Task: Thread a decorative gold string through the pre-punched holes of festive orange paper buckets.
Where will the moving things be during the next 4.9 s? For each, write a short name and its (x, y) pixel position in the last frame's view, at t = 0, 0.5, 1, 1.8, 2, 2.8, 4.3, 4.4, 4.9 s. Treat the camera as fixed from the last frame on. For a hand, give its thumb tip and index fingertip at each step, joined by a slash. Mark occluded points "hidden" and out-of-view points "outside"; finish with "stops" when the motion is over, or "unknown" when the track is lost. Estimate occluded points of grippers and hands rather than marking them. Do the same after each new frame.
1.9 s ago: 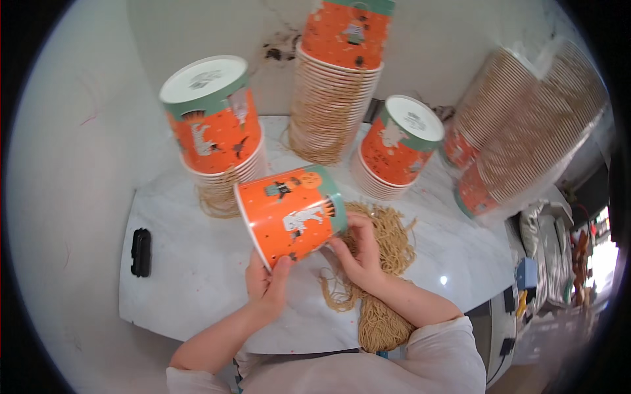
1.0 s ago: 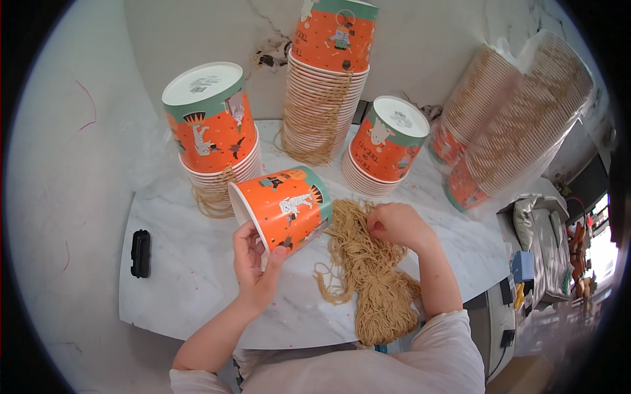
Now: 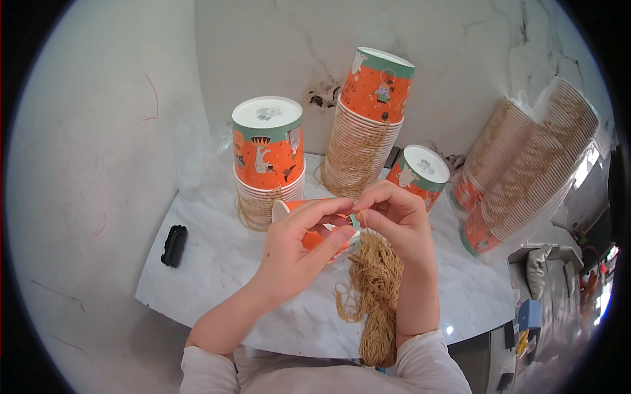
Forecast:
orange paper bucket with green band: (314, 229) (314, 229) (314, 229) (314, 229) (314, 229) (334, 228) (366, 186) (365, 186) (357, 188)
single gold string: (364, 222) (329, 205) (355, 195) (344, 226) (348, 226) (364, 208) stops
left hand: (350, 233)/(348, 203) (313, 205)/(312, 197) (274, 198)/(275, 194) (327, 229)/(324, 223) (331, 231)/(330, 223) (324, 244)/(310, 224) (352, 244)/(325, 162) stops
right hand: (361, 213)/(358, 205) (348, 232)/(336, 218) (427, 200)/(424, 195) (351, 234)/(347, 217) (354, 234)/(352, 221) (370, 212)/(373, 206) (376, 213)/(380, 204) (376, 214)/(380, 205) (374, 218)/(378, 209)

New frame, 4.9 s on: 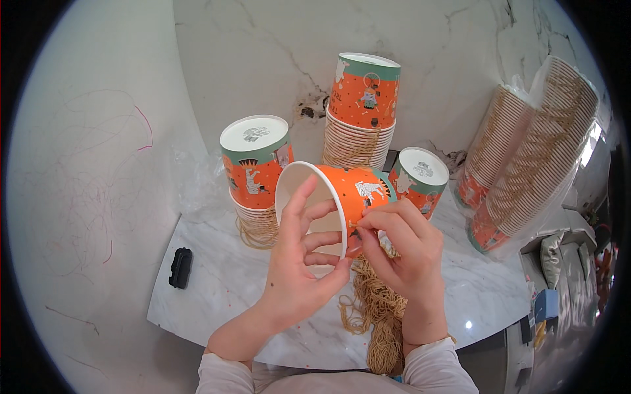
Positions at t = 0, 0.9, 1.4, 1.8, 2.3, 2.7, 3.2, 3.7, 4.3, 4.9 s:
orange paper bucket with green band: (336, 209) (331, 239) (332, 259) (329, 290) (348, 297) (341, 311) (349, 311) (337, 308) (331, 298) (331, 298)
single gold string: (356, 227) (348, 225) (339, 222) (328, 232) (330, 243) (329, 258) (310, 256) (297, 230) (310, 246) (312, 242)
left hand: (348, 262)/(308, 180) (335, 231)/(340, 223) (319, 222)/(317, 218) (321, 227)/(316, 222) (320, 239)/(325, 227) (329, 253)/(344, 237) (299, 260)/(313, 234) (296, 213)/(300, 210) (306, 242)/(305, 227) (305, 243)/(298, 237)
right hand: (366, 232)/(368, 224) (360, 231)/(362, 221) (352, 228)/(350, 219) (340, 233)/(335, 229) (335, 255)/(335, 250) (341, 266)/(339, 261) (343, 268)/(342, 263) (332, 262)/(331, 258) (327, 240)/(327, 237) (331, 230)/(332, 227)

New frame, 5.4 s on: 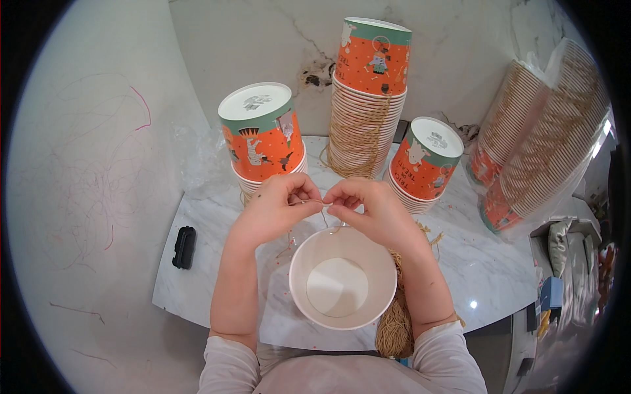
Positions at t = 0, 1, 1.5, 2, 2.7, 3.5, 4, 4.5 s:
single gold string: (321, 209) (325, 212) (324, 212) (330, 210) (328, 212) (328, 203) (332, 197) (333, 198)
left hand: (319, 207)/(313, 205) (319, 202)/(321, 205) (321, 202)/(321, 201) (326, 192)/(328, 203) (327, 202)/(325, 203) (325, 195)/(325, 188) (325, 190)/(324, 182) (332, 187)/(330, 180)
right hand: (335, 209)/(333, 201) (336, 218)/(333, 210) (332, 215)/(330, 207) (335, 202)/(336, 197) (335, 208)/(337, 204) (338, 188)/(337, 186) (340, 182)/(338, 180) (339, 180)/(339, 178)

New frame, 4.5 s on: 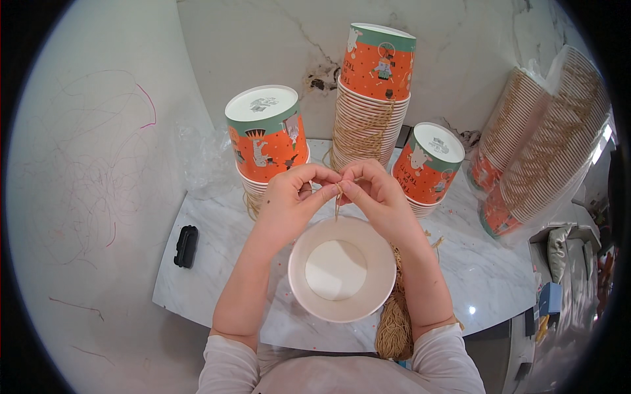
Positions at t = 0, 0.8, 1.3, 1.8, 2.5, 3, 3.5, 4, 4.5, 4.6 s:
orange paper bucket with green band: (341, 269) (340, 266) (343, 268) (341, 267) (336, 265) (340, 256) (341, 255) (344, 257) (331, 229) (331, 229)
left hand: (337, 189)/(335, 182) (323, 189)/(319, 188) (325, 194)/(322, 187) (326, 188)/(321, 189) (319, 196)/(314, 194) (325, 187)/(320, 190) (330, 187)/(320, 186) (335, 214)/(327, 210) (331, 210)/(322, 214) (323, 199)/(317, 207)
right hand: (344, 183)/(344, 181) (333, 189)/(334, 185) (343, 185)/(339, 189) (336, 190)/(333, 191) (335, 200)/(337, 197) (338, 190)/(332, 187) (339, 188)/(338, 184) (344, 180)/(343, 176) (337, 200)/(337, 198) (335, 200)/(335, 198)

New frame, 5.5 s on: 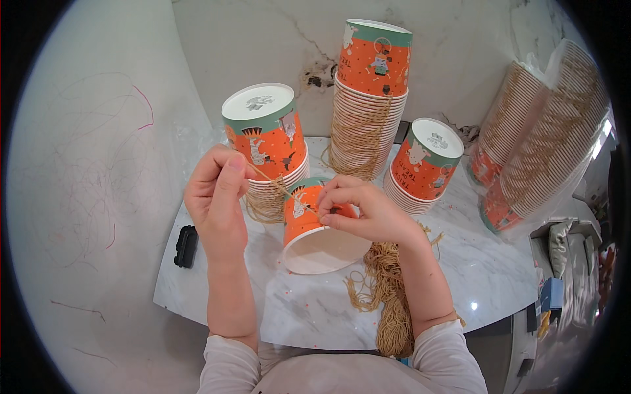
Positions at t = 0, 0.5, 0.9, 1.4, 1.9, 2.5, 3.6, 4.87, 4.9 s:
orange paper bucket with green band: (323, 227) (321, 230) (321, 230) (323, 243) (315, 248) (329, 239) (329, 239) (302, 240) (302, 241)
single gold string: (278, 186) (292, 193) (303, 202) (315, 220) (345, 201) (367, 186) (333, 204) (387, 221) (388, 221)
left hand: (239, 160)/(247, 174) (259, 161)/(263, 181) (272, 171)/(280, 188) (305, 205)/(304, 213) (351, 216)/(345, 212) (268, 201)/(271, 207) (317, 199)/(317, 198) (317, 302)/(316, 286) (317, 302)/(318, 283)
right hand: (328, 222)/(328, 218) (331, 233)/(330, 229) (331, 236)/(331, 233) (326, 220)/(314, 233) (350, 173)/(313, 209) (376, 154)/(367, 158) (347, 210)/(346, 202) (397, 161)/(401, 162) (396, 161)/(400, 162)

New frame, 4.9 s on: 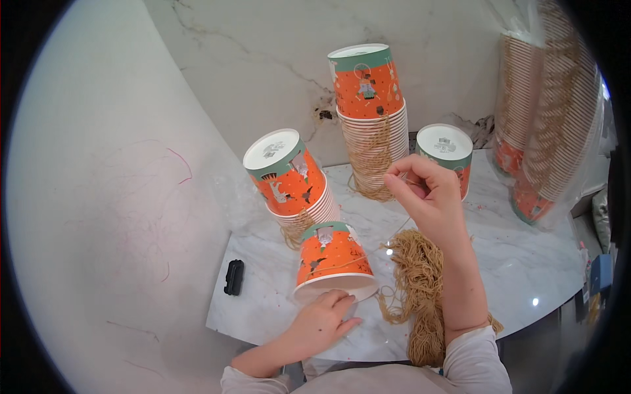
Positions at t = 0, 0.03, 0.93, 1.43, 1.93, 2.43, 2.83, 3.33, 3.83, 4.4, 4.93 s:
orange paper bucket with green band: (333, 263) (335, 263) (335, 266) (341, 272) (372, 232) (361, 224) (363, 215) (353, 202) (347, 200) (364, 205) (371, 209)
single gold string: (391, 236) (392, 237) (435, 192) (436, 200) (378, 225) (351, 231) (341, 252) (341, 253) (342, 248) (339, 253) (347, 251)
left hand: (348, 317)/(346, 302) (350, 317)/(350, 300) (319, 311)/(335, 300) (300, 281)/(301, 258) (344, 248)/(343, 211) (333, 252)/(323, 201) (331, 255)/(315, 202) (335, 250)/(322, 204) (338, 248)/(323, 210) (330, 239)/(320, 209) (341, 242)/(334, 207)
right hand: (392, 180)/(396, 180) (391, 180)/(395, 180) (461, 143)/(461, 143) (441, 158)/(443, 156) (392, 221)/(393, 212) (362, 231)/(365, 222) (356, 254)/(353, 241) (359, 261)/(354, 250) (362, 260)/(354, 250) (358, 260)/(349, 244) (362, 255)/(357, 244)

